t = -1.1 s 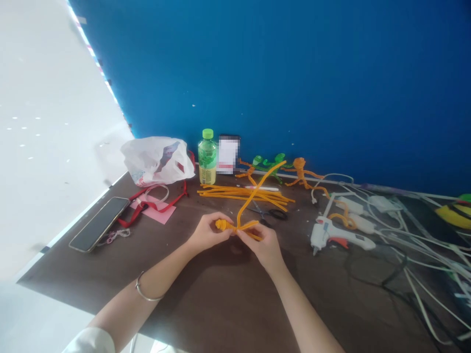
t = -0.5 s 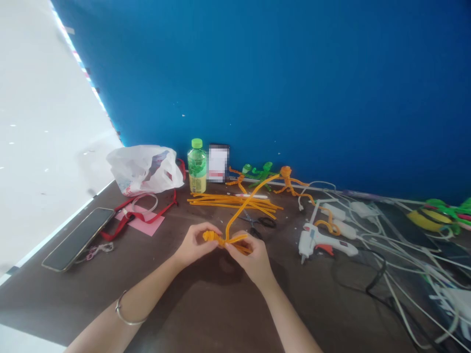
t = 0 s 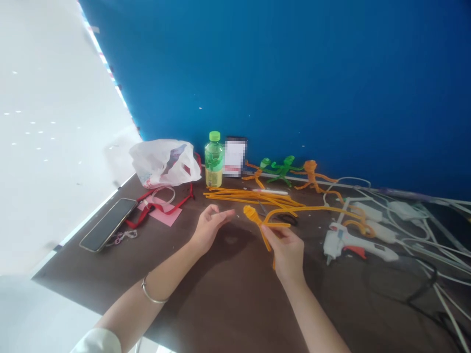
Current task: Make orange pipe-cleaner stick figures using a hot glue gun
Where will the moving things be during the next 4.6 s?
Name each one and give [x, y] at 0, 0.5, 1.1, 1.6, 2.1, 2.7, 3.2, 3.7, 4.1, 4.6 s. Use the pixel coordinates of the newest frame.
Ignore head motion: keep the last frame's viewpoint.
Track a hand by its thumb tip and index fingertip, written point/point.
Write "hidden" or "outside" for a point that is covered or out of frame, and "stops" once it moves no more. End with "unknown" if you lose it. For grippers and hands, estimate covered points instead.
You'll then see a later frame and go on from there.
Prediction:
orange pipe-cleaner figure: [263, 224] [261, 225] [254, 227] [251, 230] [246, 235] [249, 231] [243, 231] [252, 223] [250, 224] [236, 224]
left hand: [227, 213]/[217, 213] [229, 216]/[218, 212] [232, 220]/[221, 216] [231, 219]/[232, 210] [235, 232]/[237, 222] [245, 241]/[247, 231] [245, 240]/[243, 234] [230, 226]/[236, 213] [249, 236]/[253, 230] [237, 221]/[240, 227]
right hand: [263, 225]/[264, 226] [260, 227]/[261, 226] [254, 230]/[255, 229] [251, 232]/[252, 232] [247, 238]/[251, 243] [248, 232]/[249, 233] [252, 227]/[250, 228] [263, 225]/[257, 225] [258, 227]/[255, 225] [249, 230]/[246, 228]

